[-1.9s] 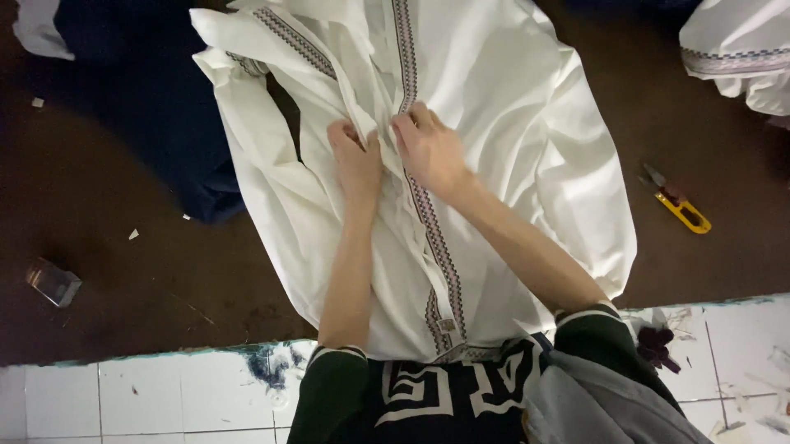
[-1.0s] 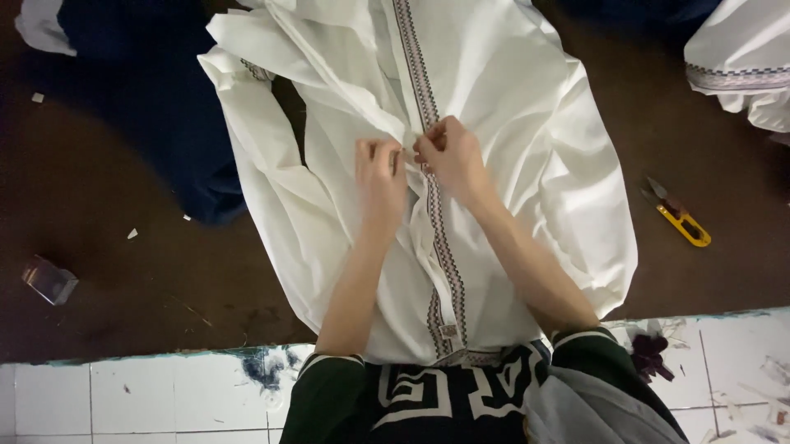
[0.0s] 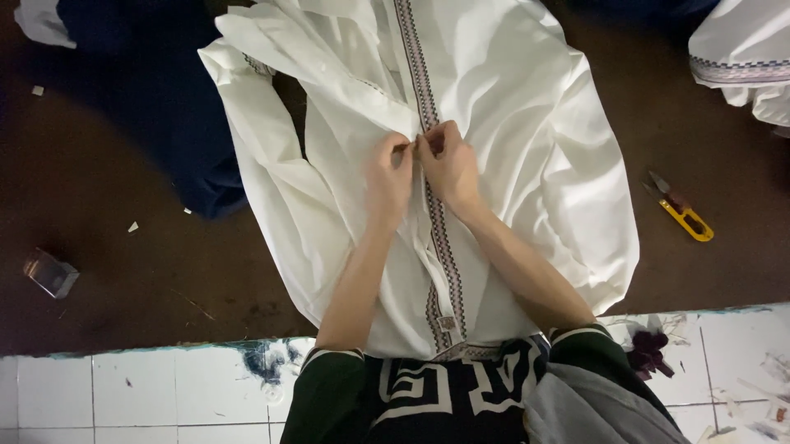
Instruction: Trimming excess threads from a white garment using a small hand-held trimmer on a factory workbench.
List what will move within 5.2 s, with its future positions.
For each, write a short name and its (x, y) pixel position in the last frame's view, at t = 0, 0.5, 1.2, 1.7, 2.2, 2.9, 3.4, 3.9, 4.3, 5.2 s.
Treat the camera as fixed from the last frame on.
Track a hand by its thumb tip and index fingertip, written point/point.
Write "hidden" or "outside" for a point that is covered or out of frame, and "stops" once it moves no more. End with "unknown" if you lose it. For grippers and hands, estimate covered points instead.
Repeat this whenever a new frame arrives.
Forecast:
left hand: (409, 144)/(410, 144) (412, 142)/(414, 147) (417, 136)/(419, 129) (407, 148)/(407, 125) (415, 141)/(415, 135) (365, 123)/(360, 126) (356, 121)/(357, 125) (346, 119)/(348, 126) (336, 124)/(337, 129) (402, 125)/(399, 127)
right hand: (420, 140)/(429, 142) (420, 144)/(424, 141) (421, 140)/(426, 135) (427, 135)/(428, 131) (426, 140)/(428, 134) (414, 159)/(419, 152) (416, 157)/(423, 152) (432, 102)/(425, 100) (408, 83)/(416, 84) (417, 119)/(419, 117)

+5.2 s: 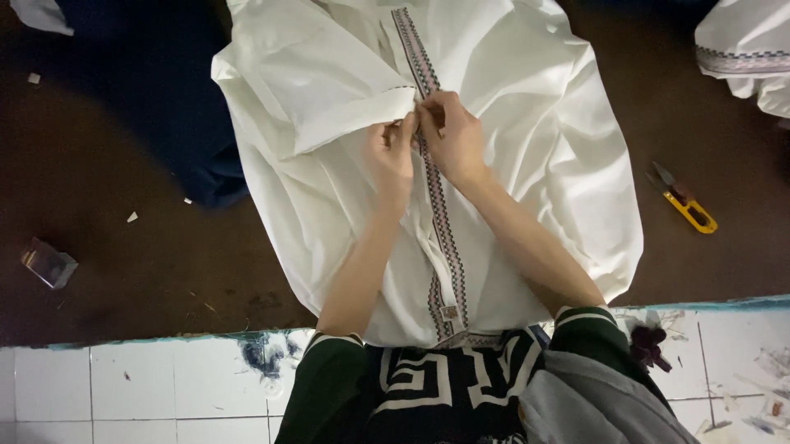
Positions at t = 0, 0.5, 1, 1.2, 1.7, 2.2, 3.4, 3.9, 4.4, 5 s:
left hand: (408, 114)/(405, 116) (421, 136)/(423, 142) (415, 168)/(418, 174) (418, 167)/(416, 167) (420, 166)/(415, 167) (417, 166)/(415, 167) (404, 171)/(412, 166) (422, 167)/(421, 165) (424, 170)/(427, 160) (427, 180)/(430, 157)
right hand: (423, 108)/(426, 106) (427, 130)/(424, 127) (437, 160)/(440, 156) (436, 159)/(440, 158) (435, 161)/(439, 160) (438, 155)/(446, 153) (439, 156)/(444, 148) (442, 151)/(450, 151) (435, 165)/(440, 159) (437, 164)/(446, 151)

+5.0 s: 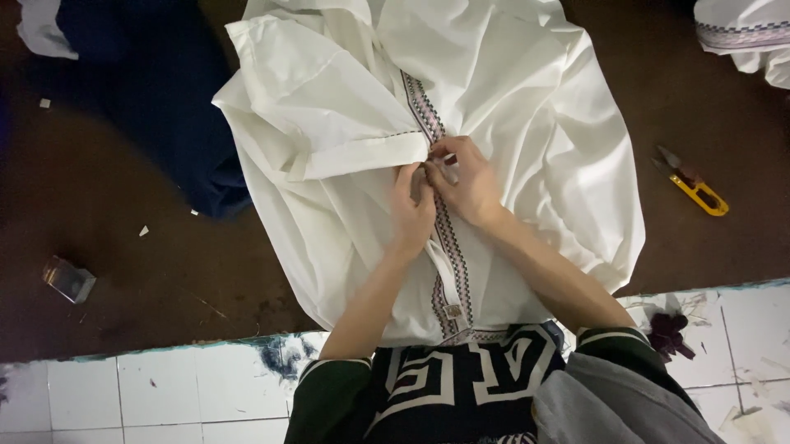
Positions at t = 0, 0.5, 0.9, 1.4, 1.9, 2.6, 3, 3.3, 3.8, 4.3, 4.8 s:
left hand: (421, 177)/(423, 154) (423, 180)/(424, 152) (423, 172)/(419, 155) (418, 169)/(420, 168) (418, 171)/(421, 166) (367, 175)/(384, 178) (373, 197)/(382, 193) (374, 199)/(378, 191) (371, 198)/(375, 203) (390, 150)/(381, 150) (412, 147)/(416, 145)
right hand: (430, 161)/(438, 147) (440, 155)/(434, 144) (438, 157)/(431, 153) (435, 158)/(432, 155) (436, 159)/(430, 158) (434, 142)/(437, 133) (423, 118)/(427, 121) (418, 132)/(424, 133) (424, 151)/(426, 148) (416, 101)/(425, 101) (431, 141)/(431, 135)

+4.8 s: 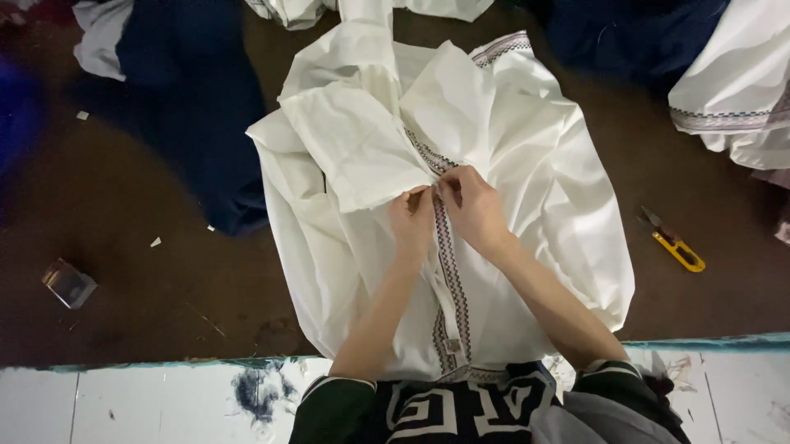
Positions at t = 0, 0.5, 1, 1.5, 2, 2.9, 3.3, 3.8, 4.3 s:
white shirt with patterned trim: (442, 207) (442, 207) (440, 207) (440, 205) (437, 204) (435, 204) (437, 201) (431, 172) (435, 174)
left hand: (426, 190)/(429, 188) (431, 190)/(427, 186) (430, 187)/(426, 180) (439, 196)/(432, 177) (443, 196)/(446, 182) (405, 293)/(406, 282) (348, 359)/(372, 333) (326, 228)/(320, 235) (289, 227)/(281, 244)
right hand: (446, 185)/(446, 180) (440, 190)/(440, 187) (440, 192)/(439, 187) (449, 186)/(445, 180) (456, 183)/(453, 182) (526, 253)/(534, 251) (556, 349)/(565, 347) (548, 184)/(555, 173) (592, 180)/(609, 198)

